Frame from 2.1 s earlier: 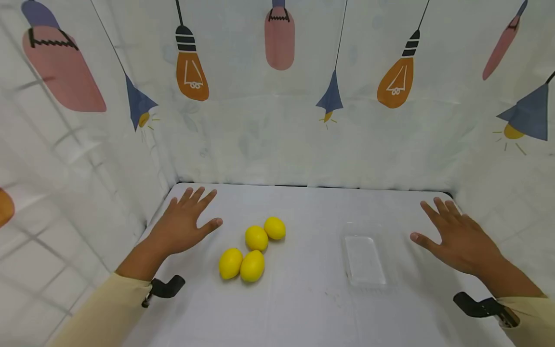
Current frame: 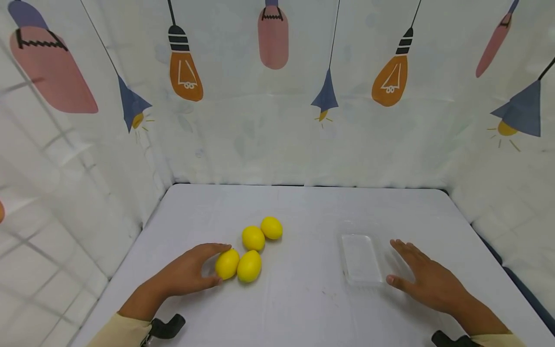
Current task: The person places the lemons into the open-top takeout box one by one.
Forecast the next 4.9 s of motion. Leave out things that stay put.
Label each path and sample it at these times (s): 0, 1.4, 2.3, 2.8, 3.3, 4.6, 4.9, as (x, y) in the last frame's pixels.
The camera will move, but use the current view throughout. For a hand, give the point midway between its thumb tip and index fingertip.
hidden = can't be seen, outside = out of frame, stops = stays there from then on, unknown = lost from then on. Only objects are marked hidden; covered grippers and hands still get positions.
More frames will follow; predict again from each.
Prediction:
yellow lemon: (227, 264) (228, 248) (252, 241) (266, 241) (277, 242) (307, 246) (313, 248)
left hand: (216, 266) (218, 250) (242, 243) (256, 244) (268, 245) (300, 248) (307, 251)

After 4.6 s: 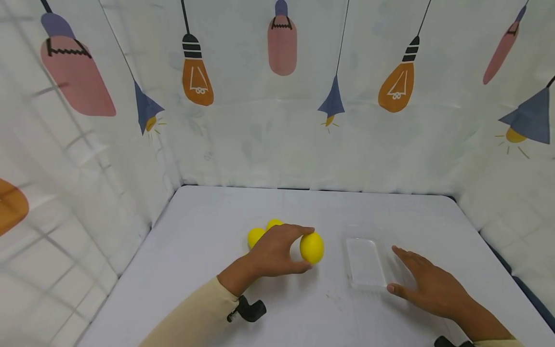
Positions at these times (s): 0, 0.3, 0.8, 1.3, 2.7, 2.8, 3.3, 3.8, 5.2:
yellow lemon: (312, 248) (318, 250) (327, 252) (336, 256) (356, 258) (358, 259) (365, 262) (371, 264) (379, 270)
left hand: (305, 249) (312, 252) (321, 255) (330, 258) (352, 261) (353, 262) (361, 265) (368, 267) (375, 272)

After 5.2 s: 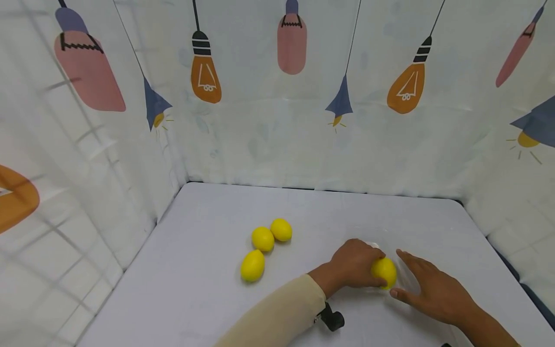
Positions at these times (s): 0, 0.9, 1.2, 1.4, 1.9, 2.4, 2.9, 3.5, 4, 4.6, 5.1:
left hand: (380, 274) (377, 271) (372, 268) (364, 268) (342, 260) (321, 258) (299, 257) (269, 259) (250, 263) (244, 269) (244, 270)

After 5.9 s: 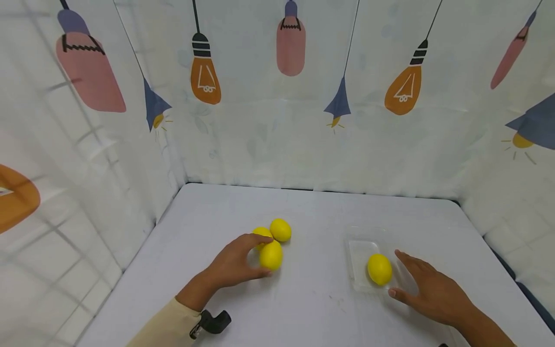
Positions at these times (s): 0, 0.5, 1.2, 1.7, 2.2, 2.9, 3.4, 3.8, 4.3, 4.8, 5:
yellow lemon: (271, 255) (294, 256) (311, 254) (322, 255) (335, 256) (349, 257) (358, 259) (361, 260) (362, 263) stops
left hand: (263, 260) (286, 259) (305, 257) (317, 259) (331, 260) (346, 261) (355, 262) (359, 264) (360, 267) (359, 261) (359, 261)

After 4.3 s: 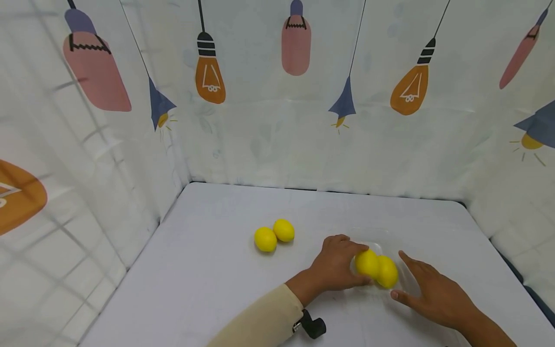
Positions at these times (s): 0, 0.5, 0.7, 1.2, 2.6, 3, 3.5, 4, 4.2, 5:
left hand: (365, 268) (364, 262) (363, 263) (360, 268) (310, 248) (293, 244) (273, 242) (260, 241) stops

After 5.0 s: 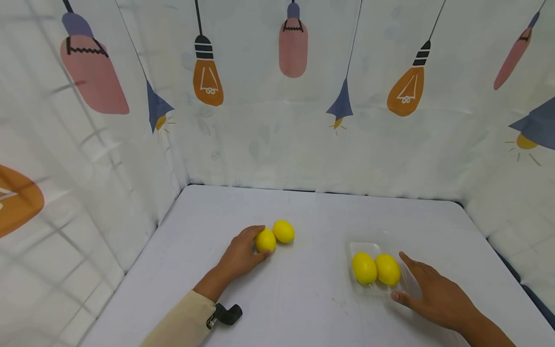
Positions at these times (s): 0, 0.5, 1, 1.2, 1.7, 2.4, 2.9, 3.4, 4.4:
yellow lemon: (265, 241) (266, 241) (272, 233) (277, 232) (290, 230) (303, 231) (313, 231) (325, 232) (342, 235)
left hand: (259, 242) (259, 243) (263, 236) (268, 234) (281, 233) unknown

